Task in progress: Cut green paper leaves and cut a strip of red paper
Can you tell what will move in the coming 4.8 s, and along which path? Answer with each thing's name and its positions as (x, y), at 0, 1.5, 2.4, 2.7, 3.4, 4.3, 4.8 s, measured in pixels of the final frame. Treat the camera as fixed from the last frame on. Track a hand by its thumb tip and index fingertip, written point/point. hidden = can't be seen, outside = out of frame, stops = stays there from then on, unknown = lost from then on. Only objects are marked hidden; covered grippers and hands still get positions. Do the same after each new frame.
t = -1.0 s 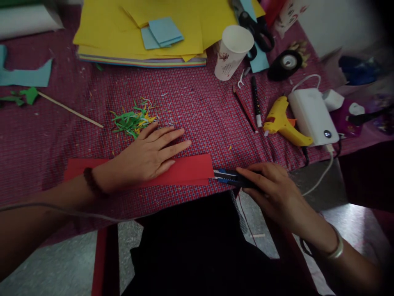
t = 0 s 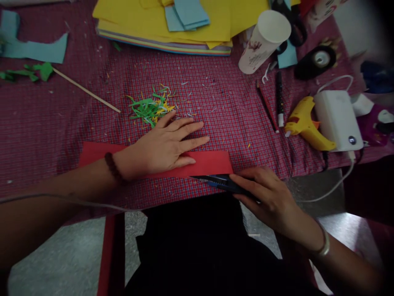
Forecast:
red paper strip: (155, 163) (158, 164) (166, 164) (164, 165) (180, 163) (181, 165) (183, 164)
blue and black utility knife: (229, 184) (216, 184) (204, 182) (205, 183) (191, 183) (189, 184) (181, 184)
left hand: (195, 160)/(209, 141) (158, 154)/(182, 147) (163, 150)/(175, 129) (126, 146)/(137, 118) (141, 160)/(144, 125) (140, 160)/(146, 127) (141, 160)/(147, 129)
right hand: (237, 193)/(230, 177) (227, 192)/(221, 179) (215, 187)/(204, 175) (214, 187)/(204, 175) (199, 190)/(188, 175) (196, 191)/(187, 176) (187, 189)/(175, 173)

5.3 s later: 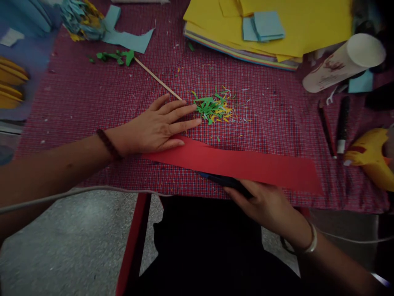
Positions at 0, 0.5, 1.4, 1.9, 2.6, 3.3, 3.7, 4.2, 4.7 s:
red paper strip: (229, 163) (219, 160) (208, 155) (207, 155) (205, 155) (206, 159) (214, 161) (206, 158) (209, 161)
blue and black utility knife: (224, 181) (214, 182) (199, 173) (200, 177) (192, 174) (221, 221) (312, 163) (309, 156) (317, 158)
right hand: (229, 188)/(223, 174) (221, 191)/(214, 173) (202, 181)/(195, 165) (208, 186)/(202, 169) (193, 180)/(186, 163) (230, 232)/(216, 209) (314, 176)/(323, 158) (312, 170)/(316, 154) (325, 177)/(329, 158)

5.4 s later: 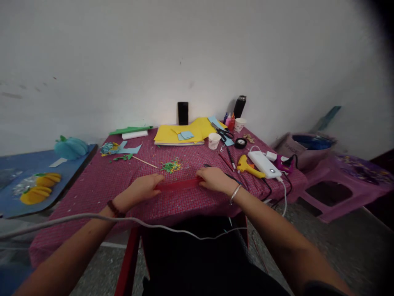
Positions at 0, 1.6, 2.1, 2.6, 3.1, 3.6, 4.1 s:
red paper strip: (175, 186) (168, 183) (167, 184) (166, 191) (167, 184) (168, 185) (173, 193)
right hand: (201, 181)/(198, 180) (200, 183)/(196, 181) (201, 181)/(199, 179) (198, 185)/(197, 183) (204, 184)/(199, 174) (197, 182)/(193, 169) (200, 191)/(196, 181)

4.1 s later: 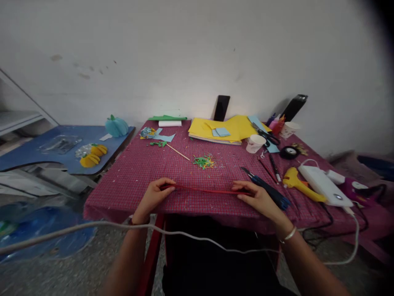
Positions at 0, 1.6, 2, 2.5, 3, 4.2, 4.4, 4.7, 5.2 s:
red paper strip: (206, 190) (203, 181) (200, 185) (201, 180) (198, 189) (199, 183) stops
left hand: (175, 189)/(176, 186) (175, 187)/(172, 177) (171, 182)/(169, 180) (168, 183)/(168, 183) (171, 186)/(168, 187) (168, 182)/(163, 166) (169, 183)/(162, 166) (173, 185)/(165, 167) (172, 187)/(169, 177)
right hand: (236, 196)/(231, 184) (235, 189)/(235, 167) (236, 188)/(236, 188) (235, 188)/(235, 185) (235, 193)/(235, 191) (234, 191)/(233, 187) (234, 191)/(233, 189) stops

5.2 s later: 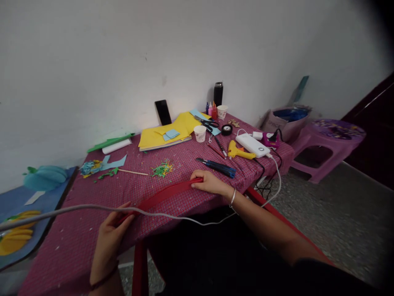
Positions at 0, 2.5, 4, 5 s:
red paper strip: (161, 196) (169, 194) (159, 197) (158, 198)
small yellow paper rectangle: (163, 132) hidden (187, 180) (188, 180)

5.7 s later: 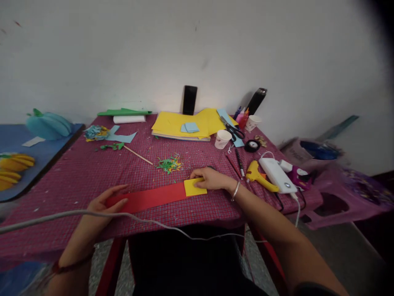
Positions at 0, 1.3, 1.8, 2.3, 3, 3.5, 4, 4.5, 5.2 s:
red paper strip: (157, 197) (160, 195) (159, 196) (159, 196) (163, 198) (165, 203) (165, 197) (167, 195) (165, 191)
small yellow paper rectangle: (195, 187) (196, 187) (196, 187) (202, 166) stops
left hand: (129, 197)/(128, 187) (130, 195)/(124, 181) (127, 199)/(122, 182) (125, 200)/(124, 184) (123, 199)/(120, 183) (130, 202)/(128, 189) (124, 200)/(121, 185) (127, 201)/(129, 200) (127, 198)/(124, 188)
right hand: (198, 186)/(192, 182) (198, 185)/(192, 181) (199, 186)/(192, 182) (204, 165)/(201, 155) (202, 191)/(199, 193) (201, 197)/(198, 197) (205, 193)/(201, 183) (205, 192)/(205, 195) (205, 191)/(204, 190)

